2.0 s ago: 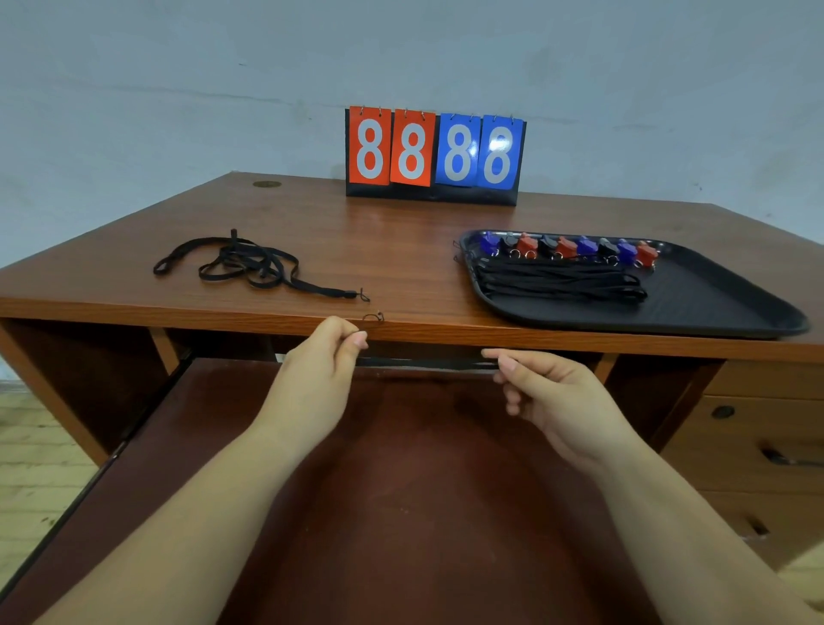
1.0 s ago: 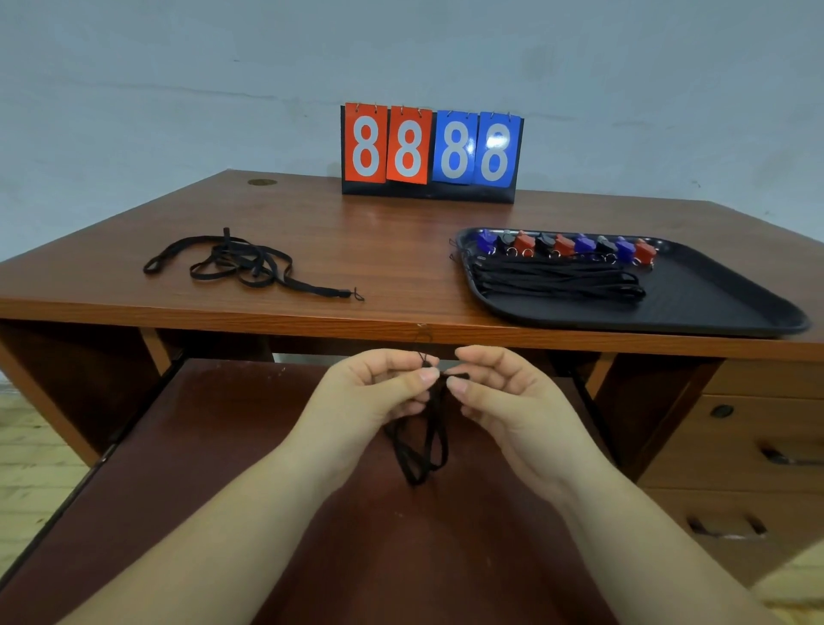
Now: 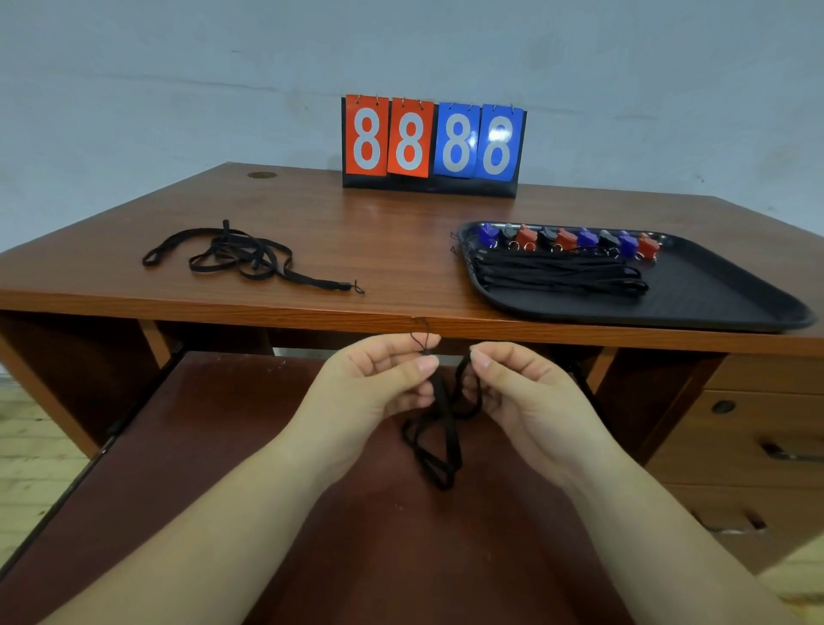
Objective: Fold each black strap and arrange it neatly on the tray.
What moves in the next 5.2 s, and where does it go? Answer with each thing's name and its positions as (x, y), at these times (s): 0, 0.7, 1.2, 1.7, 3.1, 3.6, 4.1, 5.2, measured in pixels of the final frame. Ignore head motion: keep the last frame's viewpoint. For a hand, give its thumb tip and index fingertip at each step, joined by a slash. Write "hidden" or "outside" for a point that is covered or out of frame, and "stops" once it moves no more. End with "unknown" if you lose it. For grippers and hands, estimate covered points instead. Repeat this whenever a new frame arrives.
black strap: (445, 428) (453, 436) (434, 365) (451, 347) (551, 287) hidden hidden hidden
black strap: (261, 264) (261, 264) (261, 264) (261, 264) (261, 264) (261, 264) (302, 287) (454, 248)
left hand: (436, 366)/(442, 339) (445, 376)/(454, 364) (372, 325)/(374, 322) (369, 327)/(365, 327) (430, 255)/(418, 247) (317, 280)/(321, 254) (321, 275)/(315, 288) (449, 196)/(454, 237)
right hand: (474, 361)/(461, 356) (448, 364)/(436, 374) (478, 381)/(474, 376) (544, 364)/(541, 349) (589, 266)/(592, 244) (330, 286)/(335, 260) (358, 273)/(361, 278) (461, 202)/(449, 216)

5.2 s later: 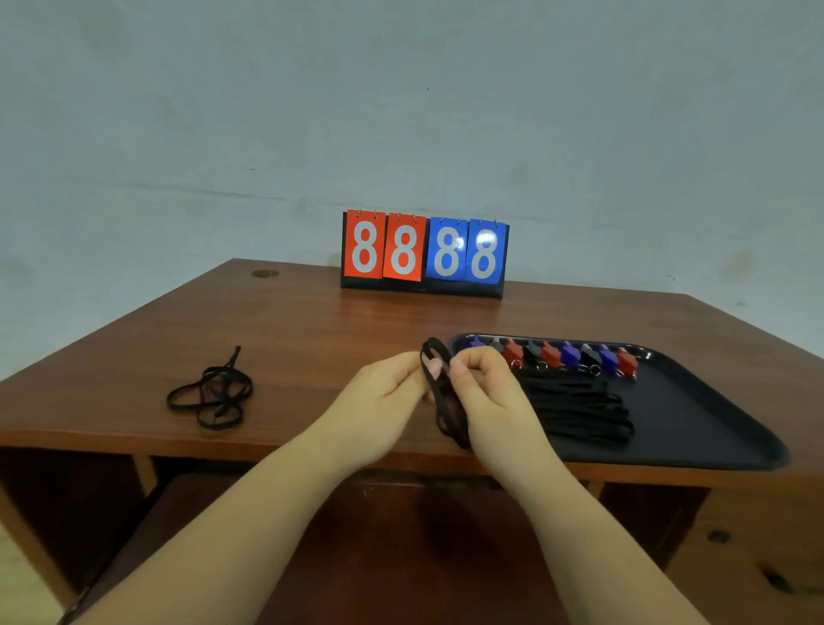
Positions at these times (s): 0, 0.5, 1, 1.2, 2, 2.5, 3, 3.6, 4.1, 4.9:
black strap: (444, 393) (485, 509) (443, 580) (440, 584) (437, 610) (440, 549) (440, 566) (418, 533) (420, 542) (412, 572)
left hand: (438, 358)/(444, 383) (406, 497)/(398, 544) (435, 542)/(446, 510) (432, 544)/(447, 527) (392, 497)/(412, 503) (328, 464)/(343, 477) (431, 539)/(435, 546) (351, 492)/(354, 503) (350, 499)/(350, 508) (420, 525)/(428, 541)
right hand: (450, 359)/(439, 370) (512, 482)/(508, 487) (458, 538)/(451, 528) (451, 541)/(449, 529) (449, 551)/(425, 572) (486, 544)/(476, 568) (438, 556)/(424, 571) (481, 545)/(480, 561) (492, 530)/(491, 543) (449, 558)/(442, 531)

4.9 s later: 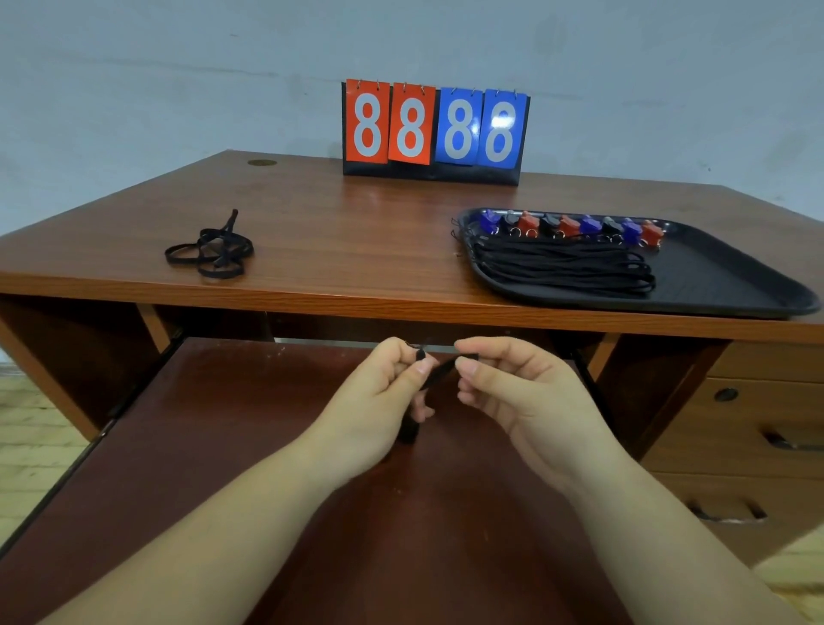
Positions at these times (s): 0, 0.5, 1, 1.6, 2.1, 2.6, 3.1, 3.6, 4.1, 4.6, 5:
black strap: (420, 397) (425, 423) (454, 429) (464, 430) (474, 434) (451, 371) (462, 322) (573, 246) (570, 284) (564, 284) hidden
left hand: (428, 358)/(436, 373) (435, 358)/(453, 350) (451, 383)/(448, 370) (459, 388)/(472, 367) (444, 369)/(446, 366) (410, 354)/(419, 342) (367, 316)/(371, 300) (479, 247)/(491, 233) (501, 258)/(511, 260) (456, 246)/(476, 222) (308, 242)/(314, 218)
right hand: (457, 373)/(450, 350) (489, 347)/(472, 324) (464, 370)/(462, 353) (456, 366)/(465, 378) (453, 383)/(443, 370) (462, 381)/(455, 364) (554, 329)/(553, 313) (660, 250)/(664, 242) (641, 289)/(643, 281) (644, 278)/(646, 261) (441, 253)/(444, 238)

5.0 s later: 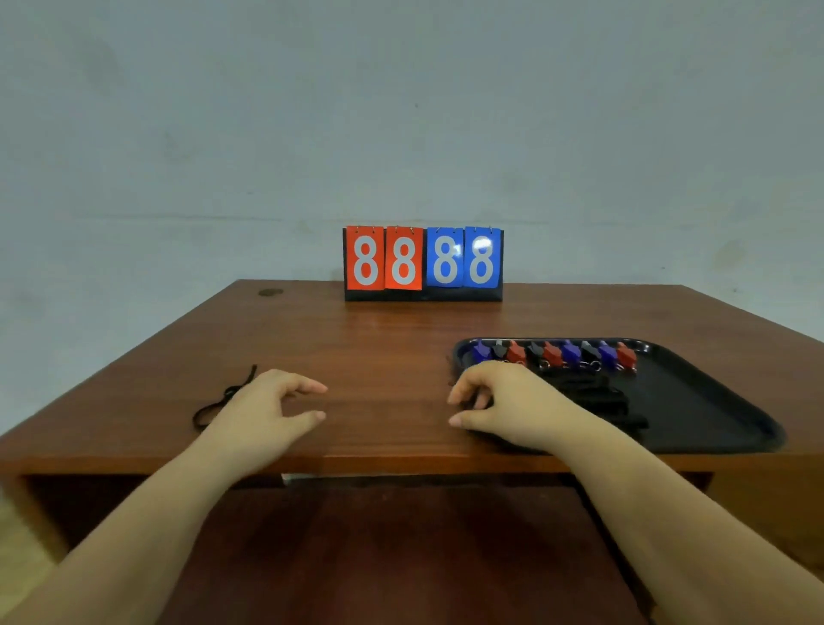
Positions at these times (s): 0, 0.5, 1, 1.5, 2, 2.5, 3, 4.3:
black strap: (221, 405) (249, 410) (311, 411) (449, 468) (457, 568) (461, 582) (477, 594) (487, 604)
left hand: (327, 411)/(332, 387) (250, 426)/(258, 403) (329, 434)/(333, 422) (449, 462)/(461, 471) (465, 529)/(474, 555) (437, 500)/(455, 532) (434, 501)/(441, 481) (422, 479)/(442, 477)
right hand: (445, 417)/(446, 399) (249, 435)/(254, 399) (327, 419)/(327, 417) (461, 461)/(456, 461) (462, 548)/(463, 538) (478, 533)/(472, 537) (493, 538)/(479, 542) (468, 544)/(467, 540)

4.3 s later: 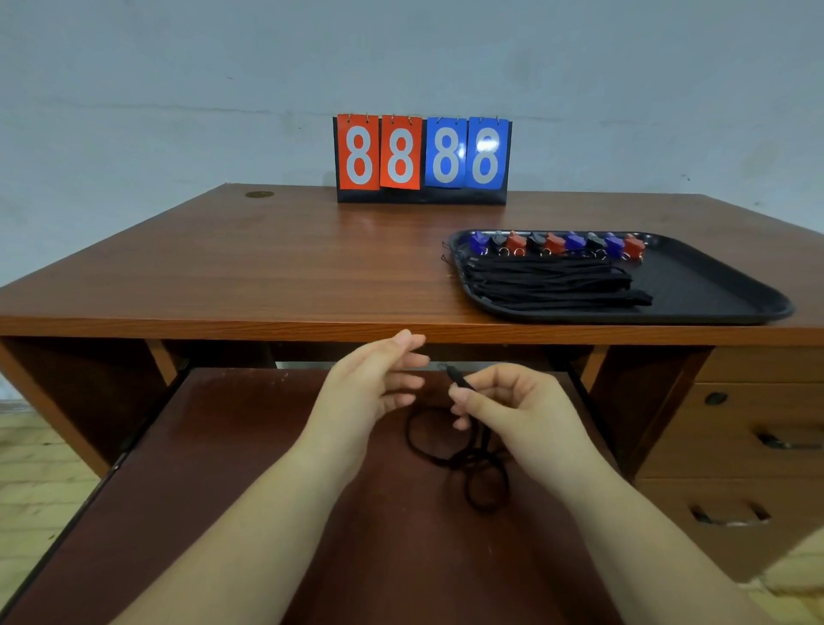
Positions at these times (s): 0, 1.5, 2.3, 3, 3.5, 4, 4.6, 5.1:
black strap: (469, 448) (452, 416) (421, 391) (450, 400) (440, 426) (455, 437) (461, 437) (493, 444)
left hand: (406, 332)/(427, 334) (395, 344)/(395, 378) (341, 333)/(342, 366) (378, 336)/(386, 365) (457, 383)/(467, 363) (463, 389)/(466, 354) (459, 385)/(471, 369) (439, 370)/(445, 354)
right hand: (451, 394)/(451, 392) (477, 411)/(473, 428) (486, 396)/(493, 429) (535, 360)/(524, 343) (478, 380)/(463, 365) (475, 385)/(458, 356) (465, 384)/(450, 382) (465, 392)/(458, 377)

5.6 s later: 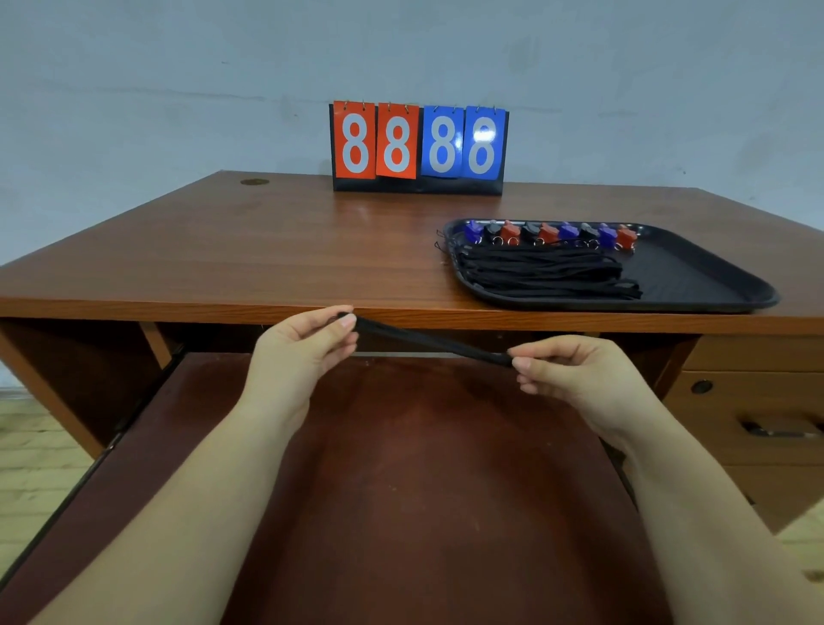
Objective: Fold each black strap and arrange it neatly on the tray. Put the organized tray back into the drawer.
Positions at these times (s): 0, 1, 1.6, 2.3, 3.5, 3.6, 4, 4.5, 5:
black strap: (431, 340) (553, 291) (553, 300) hidden hidden hidden hidden hidden hidden
black plastic tray: (609, 265) (609, 265) (609, 265) (589, 270) (419, 403) (409, 428) (397, 483) (392, 511) (387, 519)
left hand: (349, 317)/(349, 307) (484, 277)/(483, 272) (468, 222)/(447, 256) (461, 258)/(453, 269) (152, 379)/(176, 395) (134, 405)/(161, 419) (159, 456)/(167, 473) (188, 494)/(185, 500) (188, 474)/(173, 485)
right hand: (513, 365)/(507, 354) (634, 290)/(639, 281) (655, 265)/(659, 263) (699, 259)/(693, 256) (626, 365)/(620, 351) (624, 381)/(617, 364) (594, 439)/(594, 408) (563, 477)/(578, 438) (554, 470)/(575, 422)

